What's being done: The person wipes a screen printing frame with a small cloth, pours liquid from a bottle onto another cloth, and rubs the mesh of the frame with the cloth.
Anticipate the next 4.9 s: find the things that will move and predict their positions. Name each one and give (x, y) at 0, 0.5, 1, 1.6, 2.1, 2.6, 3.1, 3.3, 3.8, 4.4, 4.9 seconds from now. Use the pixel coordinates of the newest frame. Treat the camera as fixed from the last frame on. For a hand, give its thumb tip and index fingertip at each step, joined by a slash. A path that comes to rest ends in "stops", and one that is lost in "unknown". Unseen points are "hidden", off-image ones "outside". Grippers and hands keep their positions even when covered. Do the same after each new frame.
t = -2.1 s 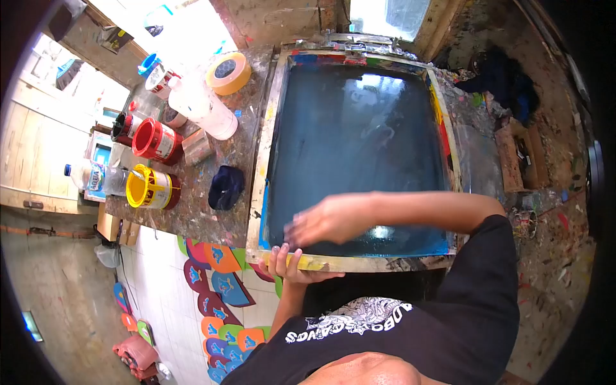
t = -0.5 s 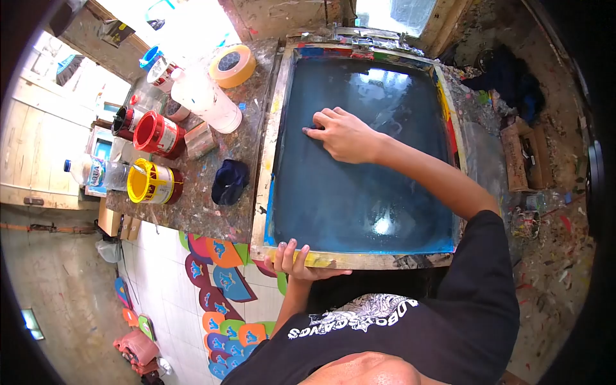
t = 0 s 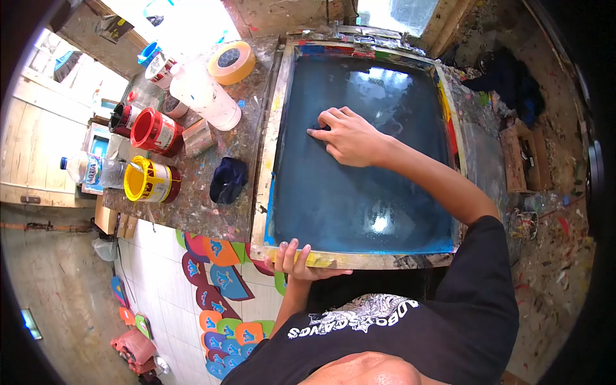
wooden screen printing frame with blue mesh: (363, 148) (362, 149) (362, 148) (362, 149) (361, 149) (361, 147) (359, 147) (359, 147) (357, 145) (331, 152) (325, 158)
small dark wiping cloth: (321, 128) (321, 129) (313, 129) (311, 133) (312, 133) (311, 133) (308, 134) (311, 115) (308, 126) (296, 129) (309, 142)
right hand: (329, 144)/(315, 134) (329, 147)/(314, 134) (322, 132)/(315, 127) (320, 134)/(314, 135) (321, 132)/(313, 133) (324, 133)/(314, 134) (328, 136)/(312, 137) (327, 121)/(312, 119) (328, 131)/(312, 129) (317, 131)/(301, 133) (326, 143)/(309, 142)

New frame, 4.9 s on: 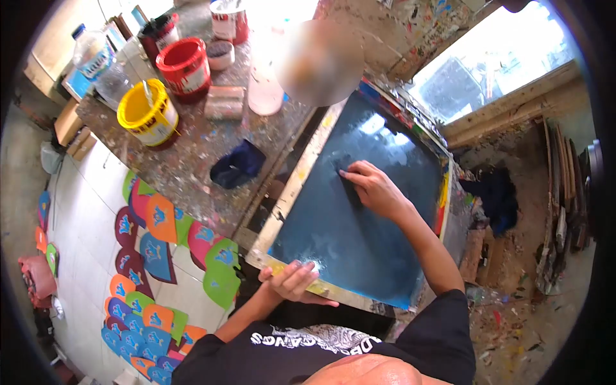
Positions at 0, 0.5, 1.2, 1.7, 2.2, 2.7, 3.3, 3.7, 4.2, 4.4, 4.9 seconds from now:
small dark wiping cloth: (343, 173) (334, 162) (377, 182) (345, 157) (354, 182) (339, 161) (343, 164) (344, 164) (344, 164) (347, 163) (389, 162)
left hand: (336, 303)/(317, 270) (334, 304)/(315, 273) (328, 302)/(312, 274) (319, 294)/(309, 278) (310, 294)/(306, 282) (303, 298)/(302, 285) (297, 303)/(298, 289) (298, 303)/(301, 284) (307, 297)/(304, 285) (305, 299)/(301, 286) (310, 298)/(306, 283)
right hand: (357, 182)/(343, 174) (355, 179)/(337, 168) (388, 199)/(375, 180) (363, 176)/(350, 161) (361, 191)/(349, 177) (354, 178)/(343, 162) (356, 178)/(342, 162) (356, 180)/(348, 167) (357, 179)/(352, 168) (355, 178)/(349, 166) (391, 179)/(382, 164)

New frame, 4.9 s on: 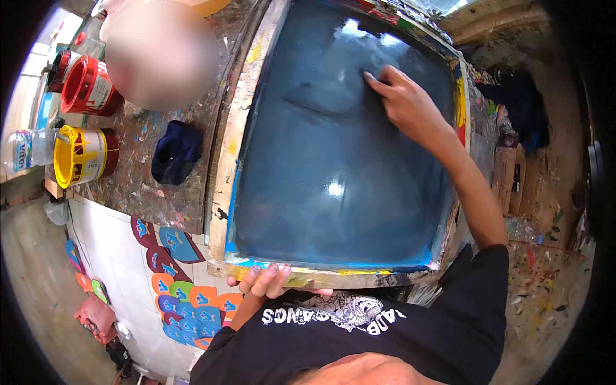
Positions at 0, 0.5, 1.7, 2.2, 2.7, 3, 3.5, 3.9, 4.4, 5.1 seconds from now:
wooden screen printing frame with blue mesh: (346, 135) (350, 133) (352, 134) (355, 131) (358, 134) (358, 139) (358, 133) (358, 133) (367, 139) (371, 142)
small dark wiping cloth: (371, 78) (329, 100) (288, 94) (312, 108) (293, 93) (369, 149) (374, 156) (354, 202) (412, 175) (437, 208)
left hand: (299, 286)/(289, 271) (298, 286)/(285, 270) (304, 289)/(280, 265) (306, 286)/(279, 261) (305, 285)/(274, 259) (304, 286)/(271, 259) (305, 288)/(269, 261) (305, 291)/(267, 264) (310, 288)/(272, 264) (312, 288)/(274, 263)
right hand: (381, 102)/(361, 83) (347, 121)/(327, 99) (321, 107)/(293, 101) (336, 116)/(308, 110) (325, 113)/(298, 100) (392, 160)/(375, 146) (396, 165)/(389, 162) (383, 196)/(371, 193) (432, 189)/(425, 181) (442, 229)/(439, 221)

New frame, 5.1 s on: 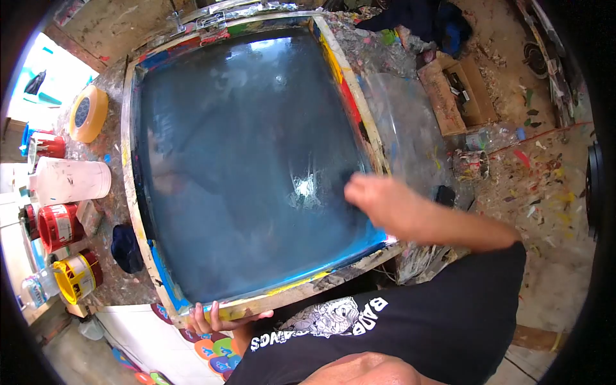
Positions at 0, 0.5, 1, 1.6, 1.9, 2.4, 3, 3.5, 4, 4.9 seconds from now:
wooden screen printing frame with blue mesh: (252, 159) (257, 166) hidden hidden hidden (246, 195) (241, 191) (244, 191) (237, 193) (243, 186)
small dark wiping cloth: (349, 183) (364, 215) (364, 230) (354, 244) (268, 275) (330, 253) (315, 257) (206, 298) (332, 252) (342, 166)
right hand: (369, 200)/(359, 194) (375, 220)/(371, 220) (379, 227)/(369, 227) (370, 244)/(361, 245) (289, 276)/(283, 276) (358, 252)/(335, 253) (347, 253)/(328, 256) (240, 295)/(241, 290) (349, 250)/(334, 251) (351, 164)/(344, 165)

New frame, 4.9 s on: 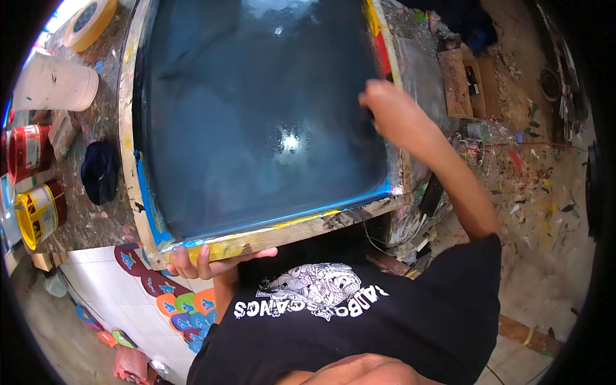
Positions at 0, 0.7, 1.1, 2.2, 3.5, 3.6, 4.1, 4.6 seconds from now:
wooden screen printing frame with blue mesh: (262, 104) (265, 88) (266, 86) (262, 86) (260, 78) (260, 77) (256, 75) (255, 75)
small dark wiping cloth: (369, 109) (363, 118) (352, 32) (355, 66) outside (334, 1) outside outside
left hand: (253, 251)/(207, 238) (255, 257)/(208, 245) (257, 262)/(210, 250) (259, 267)/(213, 254) (264, 261)/(218, 251) (263, 260)/(219, 250) (264, 253)/(223, 245) (257, 256)/(229, 246)
right hand: (378, 108)/(371, 108) (379, 117)/(368, 105) (367, 31)/(360, 25) (367, 67)/(358, 58) outside (337, 4)/outside outside outside

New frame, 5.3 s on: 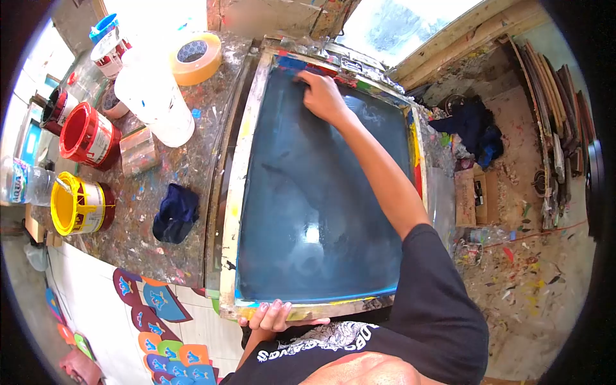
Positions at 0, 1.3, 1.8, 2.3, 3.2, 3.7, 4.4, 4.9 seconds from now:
wooden screen printing frame with blue mesh: (327, 187) (335, 189) (347, 196) (360, 210) (359, 215) (357, 213) (363, 219) (358, 214)
small dark wiping cloth: (301, 84) (378, 141) (352, 122) (345, 141) (276, 241) (263, 260) (282, 263) (377, 262)
left hand: (305, 319)/(285, 310) (308, 318)/(276, 305) (321, 315)/(280, 299) (326, 316)/(285, 302) stops
right hand: (310, 90)/(298, 77) (387, 150)/(377, 142) (357, 131)/(344, 122) (341, 157)/(328, 144) (293, 241)/(274, 240) (292, 253)/(269, 251) (305, 264)/(285, 266) (387, 272)/(378, 266)

